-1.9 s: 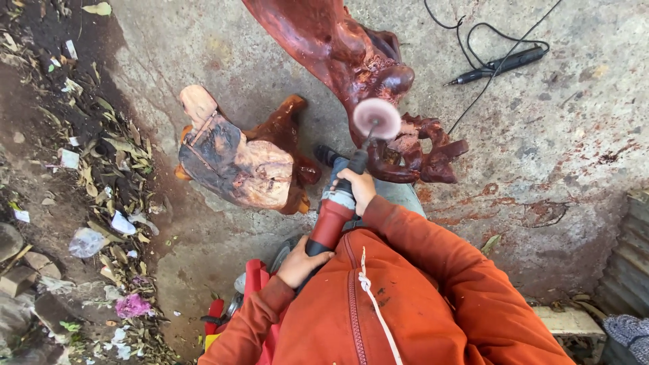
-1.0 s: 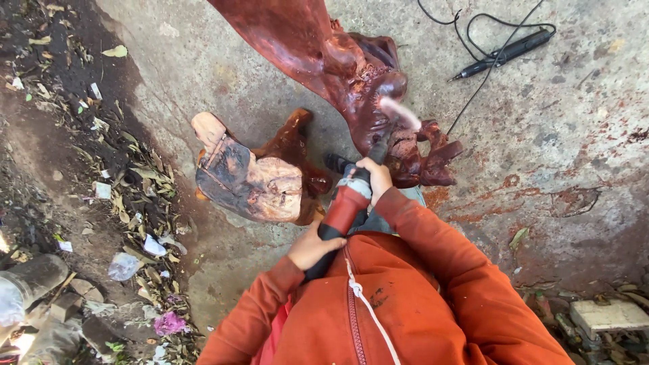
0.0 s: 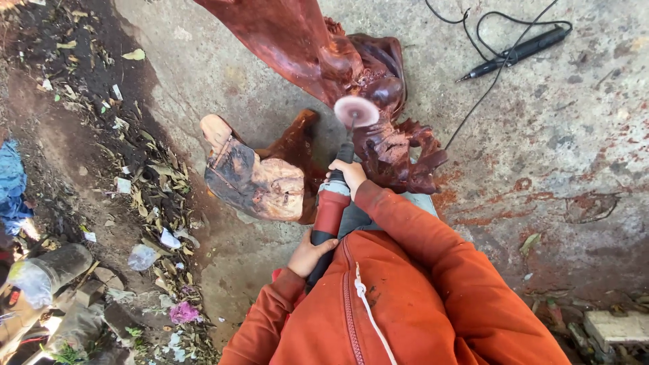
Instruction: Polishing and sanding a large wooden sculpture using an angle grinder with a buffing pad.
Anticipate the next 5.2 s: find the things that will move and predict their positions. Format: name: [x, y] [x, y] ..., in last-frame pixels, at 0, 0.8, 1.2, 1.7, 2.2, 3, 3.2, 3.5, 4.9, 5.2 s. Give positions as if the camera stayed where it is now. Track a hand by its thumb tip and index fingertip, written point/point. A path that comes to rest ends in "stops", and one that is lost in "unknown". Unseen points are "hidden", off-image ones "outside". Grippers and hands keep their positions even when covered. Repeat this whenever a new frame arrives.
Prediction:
red and black grinder with buffing pad: [336, 190] [335, 172] [335, 170] [340, 158] [326, 172] [324, 205] [325, 200] [322, 203] [322, 190] [323, 197]
left hand: [344, 238]/[321, 230] [319, 219]/[311, 206] [320, 215]/[309, 198] [318, 202]/[308, 183] [319, 220]/[305, 205] [302, 254]/[296, 233] [306, 250]/[299, 228] [311, 257]/[304, 236] [319, 238]/[309, 225] [317, 245]/[310, 231]
right hand: [326, 169]/[330, 167] [336, 149]/[341, 148] [337, 146]/[340, 146] [349, 138]/[350, 141] [324, 149]/[328, 147] [324, 176]/[329, 179] [325, 172]/[330, 175] [321, 176]/[325, 179] [318, 163]/[322, 166] [318, 170]/[323, 173]

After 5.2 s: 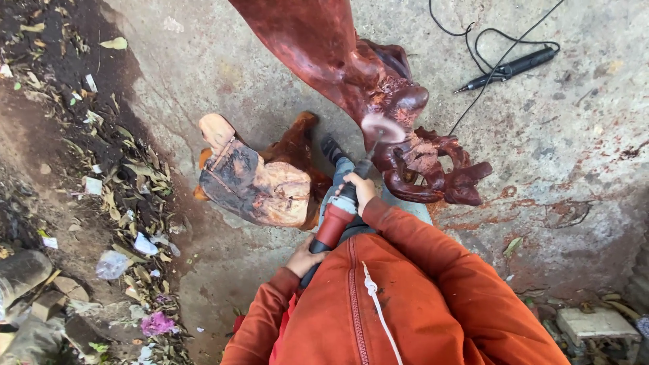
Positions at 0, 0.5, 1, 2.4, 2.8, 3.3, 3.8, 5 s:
red and black grinder with buffing pad: [343, 204] [344, 205] [343, 212] [368, 254] [370, 252] [399, 256] [398, 253] [375, 221]
left hand: [339, 254]/[328, 239] [342, 252]/[332, 239] [340, 259]/[333, 245] [364, 294]/[354, 270] [378, 294]/[365, 271] [416, 299]/[399, 278] [419, 289]/[401, 270] [385, 266]/[376, 249]
right hand: [338, 177]/[342, 179] [337, 179]/[341, 182] [334, 188]/[338, 191] [362, 232]/[364, 233] [360, 230]/[363, 230] [385, 237]/[388, 237] [379, 238]/[382, 239] [356, 203]/[365, 200]

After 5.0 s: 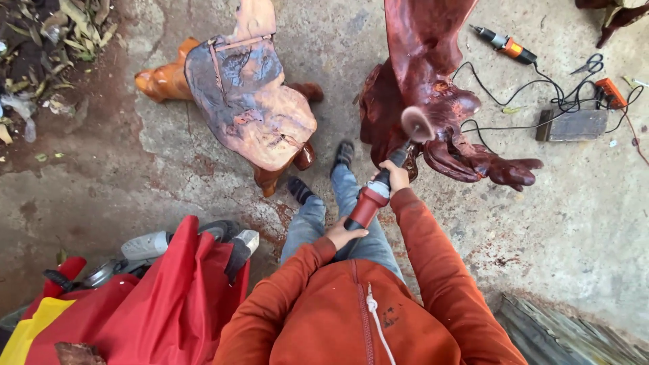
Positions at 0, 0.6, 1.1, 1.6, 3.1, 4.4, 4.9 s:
red and black grinder with buffing pad: [378, 190] [383, 162] [383, 151] [369, 174] [384, 139] [383, 134] [392, 121]
left hand: [372, 234]/[357, 220] [375, 201]/[359, 191] [368, 182]/[353, 174] [372, 207]/[359, 205] [369, 169]/[361, 161] [378, 166]/[368, 160] [380, 153]/[370, 145]
right hand: [370, 163]/[374, 167] [383, 139]/[383, 144] [388, 127]/[388, 133] [358, 150]/[365, 158] [391, 117]/[394, 120] [380, 109]/[385, 112] [396, 94]/[398, 97]

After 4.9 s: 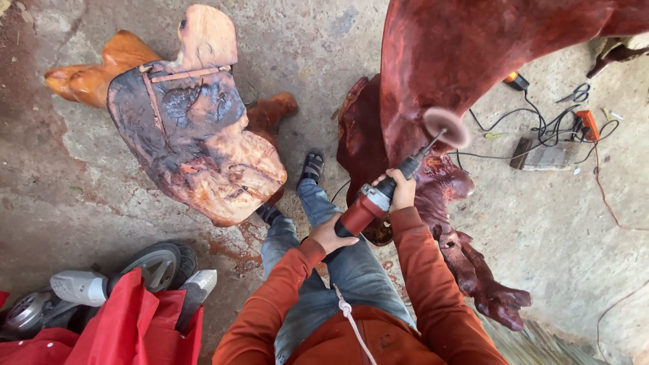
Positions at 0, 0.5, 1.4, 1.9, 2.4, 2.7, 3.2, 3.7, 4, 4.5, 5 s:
red and black grinder with buffing pad: [376, 198] [378, 205] [393, 203] [398, 186] [372, 164] [373, 176] [370, 104] [376, 112] [376, 124] [388, 128] [379, 88]
left hand: [359, 238]/[349, 216] [360, 249]/[349, 228] [381, 251]/[366, 230] [398, 232]/[381, 216] [377, 209]/[362, 194] [374, 217]/[360, 200] [377, 153]/[362, 140] [382, 157]/[366, 144] [380, 167]/[364, 152] [389, 175]/[373, 157] [388, 143]/[371, 130]
right hand: [384, 168]/[385, 171] [387, 180]/[389, 181] [400, 175]/[401, 177] [396, 154]/[398, 155] [369, 135]/[372, 137] [371, 147]/[375, 148] [362, 69]/[366, 67] [368, 77]/[371, 78] [369, 89]/[372, 90] [384, 93]/[388, 95] [367, 49]/[371, 50]

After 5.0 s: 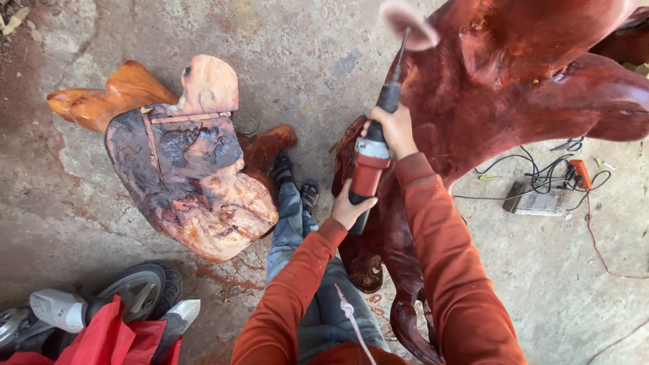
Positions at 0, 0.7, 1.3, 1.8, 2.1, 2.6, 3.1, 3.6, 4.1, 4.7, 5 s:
red and black grinder with buffing pad: [373, 150] [349, 222] [395, 195] [393, 200] [376, 217] [379, 226] [431, 193] [442, 211] [444, 199] [426, 201] [414, 170]
left hand: [378, 201]/[363, 184] [356, 264]/[340, 246] [382, 239]/[370, 216] [382, 245]/[368, 222] [372, 260]/[359, 239] [373, 271]/[358, 249] [409, 237]/[397, 206] [412, 254]/[401, 225] [414, 242]/[403, 213] [404, 246]/[393, 218] [402, 219]/[388, 197]
right hand: [363, 117]/[368, 117] [341, 191]/[344, 192] [400, 164]/[401, 167] [397, 171]/[396, 174] [379, 187]/[382, 190] [382, 197]/[385, 200] [449, 159]/[447, 161] [464, 182]/[463, 186] [469, 171]/[467, 174] [443, 173]/[442, 176] [422, 135]/[427, 138]

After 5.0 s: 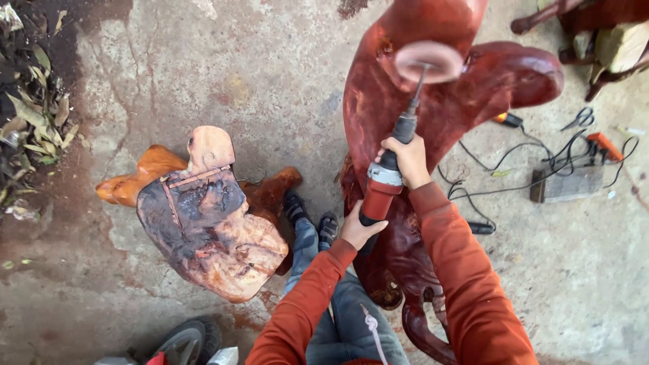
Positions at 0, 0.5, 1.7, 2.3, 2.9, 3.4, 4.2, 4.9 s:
red and black grinder with buffing pad: [386, 175] [379, 187] [377, 152] [405, 141] [387, 157] [348, 141] [368, 156] [391, 160]
left hand: [390, 223]/[376, 206] [389, 230]/[376, 214] [394, 206]/[375, 186] [396, 208]/[375, 178] [377, 204]/[363, 180] [328, 184]/[320, 162] [359, 200]/[352, 176] [377, 208]/[366, 186]
right hand: [379, 143]/[385, 144] [364, 154]/[369, 155] [354, 115]/[359, 118] [407, 100]/[411, 103] [391, 124]/[393, 127] [360, 109]/[363, 112] [372, 123]/[375, 125] [396, 127]/[397, 131]

